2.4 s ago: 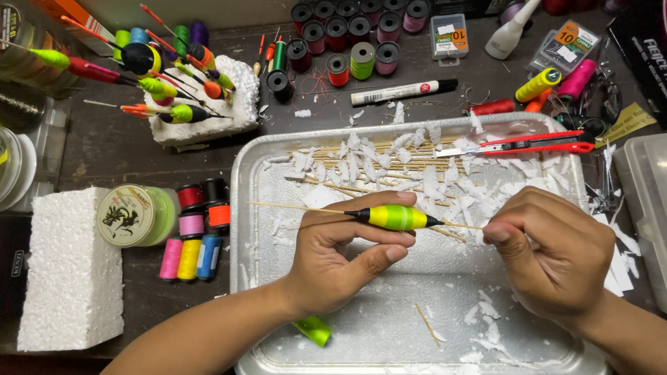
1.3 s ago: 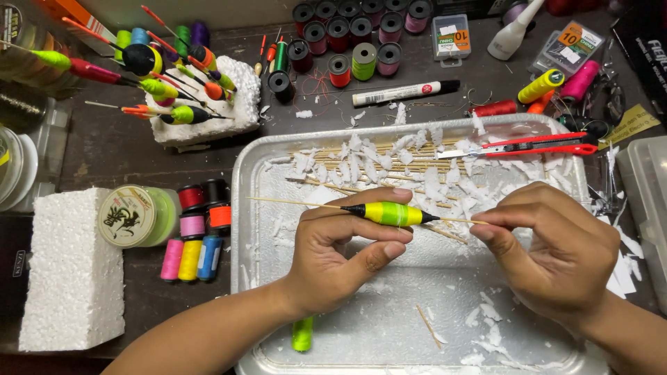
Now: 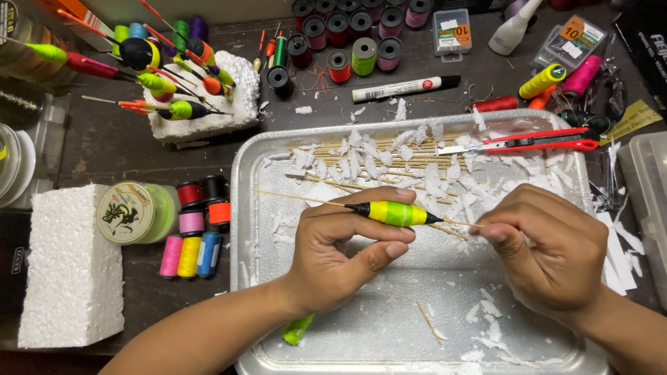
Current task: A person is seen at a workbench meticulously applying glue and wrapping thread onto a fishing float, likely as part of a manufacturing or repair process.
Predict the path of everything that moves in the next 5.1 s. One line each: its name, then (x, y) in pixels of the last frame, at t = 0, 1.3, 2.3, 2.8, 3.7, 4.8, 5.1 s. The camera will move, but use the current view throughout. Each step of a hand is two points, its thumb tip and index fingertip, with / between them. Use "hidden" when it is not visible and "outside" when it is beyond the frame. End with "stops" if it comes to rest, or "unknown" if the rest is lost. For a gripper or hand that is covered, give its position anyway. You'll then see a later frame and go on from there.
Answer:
lime green thread spool: (298, 328) (280, 277) (281, 275) hidden hidden hidden hidden
right hand: (491, 228)/(474, 232) (501, 226)/(493, 243) (493, 212)/(492, 214) (501, 216)/(493, 227) (505, 221)/(490, 244) (500, 224)/(493, 234) (501, 224)/(495, 241)

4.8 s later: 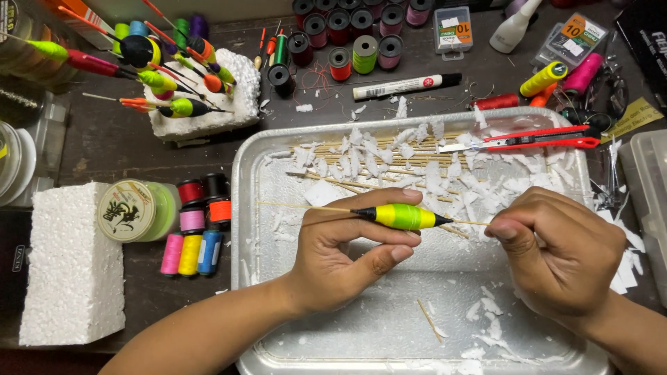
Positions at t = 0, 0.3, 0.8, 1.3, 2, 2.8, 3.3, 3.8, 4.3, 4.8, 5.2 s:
yellow and green fishing float with black ends on a thin stick: (401, 217) (399, 215) (388, 203) (396, 195) (394, 201) (396, 203) (396, 210) (393, 206) (395, 209) (402, 204) (396, 207)
lime green thread spool: hidden hidden (305, 318) (306, 329) (310, 330) stops
left hand: (410, 249)/(415, 239) (411, 250)/(414, 238) (402, 231)/(406, 225) (408, 240)/(412, 232) (409, 243)/(414, 237) (411, 245)/(415, 239) (409, 245)/(415, 236) (405, 238)/(411, 232) (409, 245)/(414, 235) (409, 243)/(413, 239) (408, 239)/(412, 236)
right hand: (501, 221)/(494, 232) (503, 221)/(496, 238) (482, 214)/(483, 204) (490, 198)/(495, 202) (490, 205)/(491, 212) (501, 204)/(497, 229) (508, 206)/(504, 245) (484, 215)/(486, 214) (485, 213)/(487, 219) (498, 218)/(492, 236) (494, 213)/(491, 253)

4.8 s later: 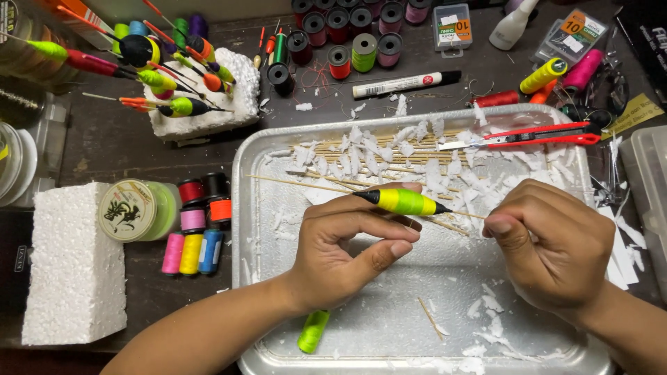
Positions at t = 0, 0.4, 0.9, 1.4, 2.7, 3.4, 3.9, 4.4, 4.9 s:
yellow and green fishing float with black ends on a thin stick: (402, 202) (396, 205) (395, 207) (391, 203) (395, 207) (397, 211) (386, 204) (391, 209) (391, 208)
lime green thread spool: (313, 330) (313, 330) (313, 330) (313, 330) (320, 314) (307, 316) (297, 314) hidden hidden
right hand: (498, 215)/(492, 233) (494, 210)/(492, 251) (490, 207)/(490, 249) (484, 206)/(485, 208) (497, 208)/(500, 223) (506, 215)/(498, 235) (479, 225)/(481, 210) (500, 214)/(493, 223) (498, 216)/(495, 236)

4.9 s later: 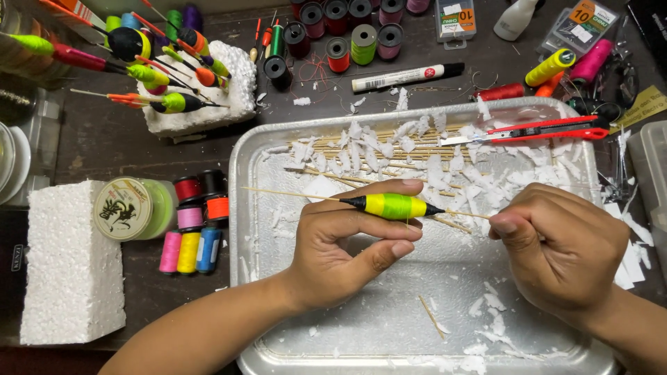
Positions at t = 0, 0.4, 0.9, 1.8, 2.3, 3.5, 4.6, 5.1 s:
left hand: (411, 244)/(417, 234) (411, 241)/(415, 235) (409, 241)/(413, 235) (408, 243)/(415, 236) (409, 244)/(413, 238) (415, 254)/(418, 247) (414, 262)/(420, 252) (416, 265)/(423, 255)
right hand: (503, 215)/(499, 234) (513, 217)/(499, 244) (495, 204)/(492, 242) (491, 212)/(491, 214) (494, 208)/(492, 219) (501, 207)/(503, 219) (489, 220)/(497, 228) (499, 217)/(500, 233)

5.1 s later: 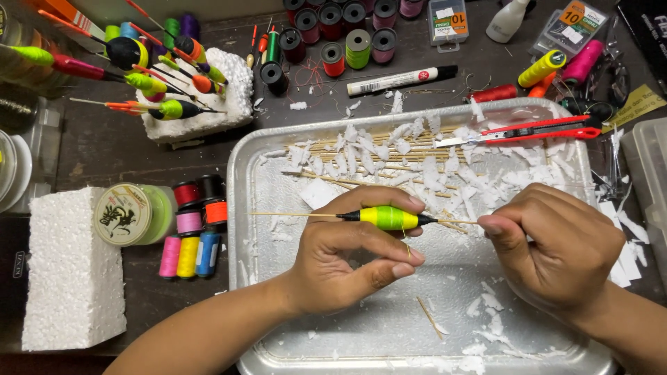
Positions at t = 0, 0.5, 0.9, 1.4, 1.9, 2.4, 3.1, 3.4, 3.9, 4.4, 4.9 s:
lime green thread spool: hidden hidden hidden (309, 321) (308, 323) (329, 320) (322, 325) (321, 324) (321, 324) (312, 322) (309, 321)
left hand: (410, 265)/(416, 255) (411, 266)/(417, 258) (410, 264)/(414, 257) (406, 269)/(416, 261) (409, 272)/(415, 261) (409, 265)/(412, 256) (407, 260)/(413, 253) (407, 257)/(413, 247) (402, 249)/(406, 240) (400, 251)/(406, 242) (404, 256)/(412, 248)
right hand: (491, 217)/(494, 232) (499, 215)/(497, 239) (486, 231)/(485, 207) (489, 221)/(491, 211) (489, 218)/(490, 221) (499, 218)/(495, 232) (500, 209)/(496, 252) (492, 215)/(468, 234) (474, 222)/(481, 217) (479, 219)/(479, 217) (486, 219)/(482, 227)

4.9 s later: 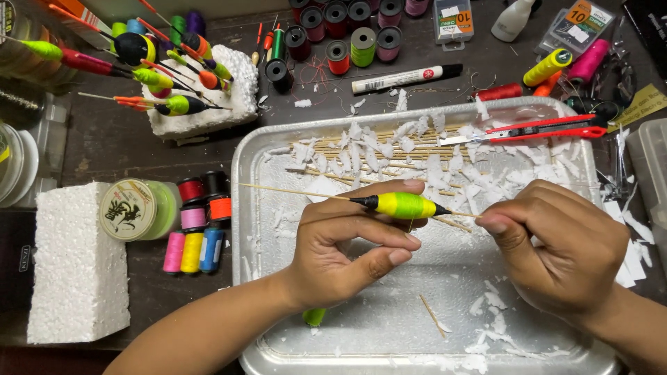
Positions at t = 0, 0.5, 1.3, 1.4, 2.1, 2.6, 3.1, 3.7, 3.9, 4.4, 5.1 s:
yellow and green fishing float with black ends on a thin stick: (401, 205) (400, 201) (399, 209) (398, 210) (391, 203) (393, 204) (394, 206) (391, 202) (389, 200) (393, 202) (395, 206)
lime green thread spool: (314, 316) (319, 316) (322, 313) (322, 313) (322, 313) (322, 310) (305, 308) (298, 309) (299, 308) hidden hidden
left hand: (409, 252)/(417, 243) (408, 247)/(414, 239) (410, 243)/(414, 236) (408, 244)/(414, 235) (402, 239)/(408, 229) (403, 240)/(408, 230) (405, 243)/(410, 230) (399, 235)/(405, 226) (399, 231)/(402, 222) (399, 235)/(405, 226) (403, 240)/(407, 231)
right hand: (491, 216)/(487, 224) (488, 213)/(488, 224) (492, 208)/(496, 253) (495, 206)/(498, 256) (494, 209)/(493, 206) (496, 207)/(496, 211) (508, 212)/(499, 228) (494, 222)/(485, 207) (478, 216)/(492, 206) (499, 204)/(498, 208) (507, 212)/(503, 225)

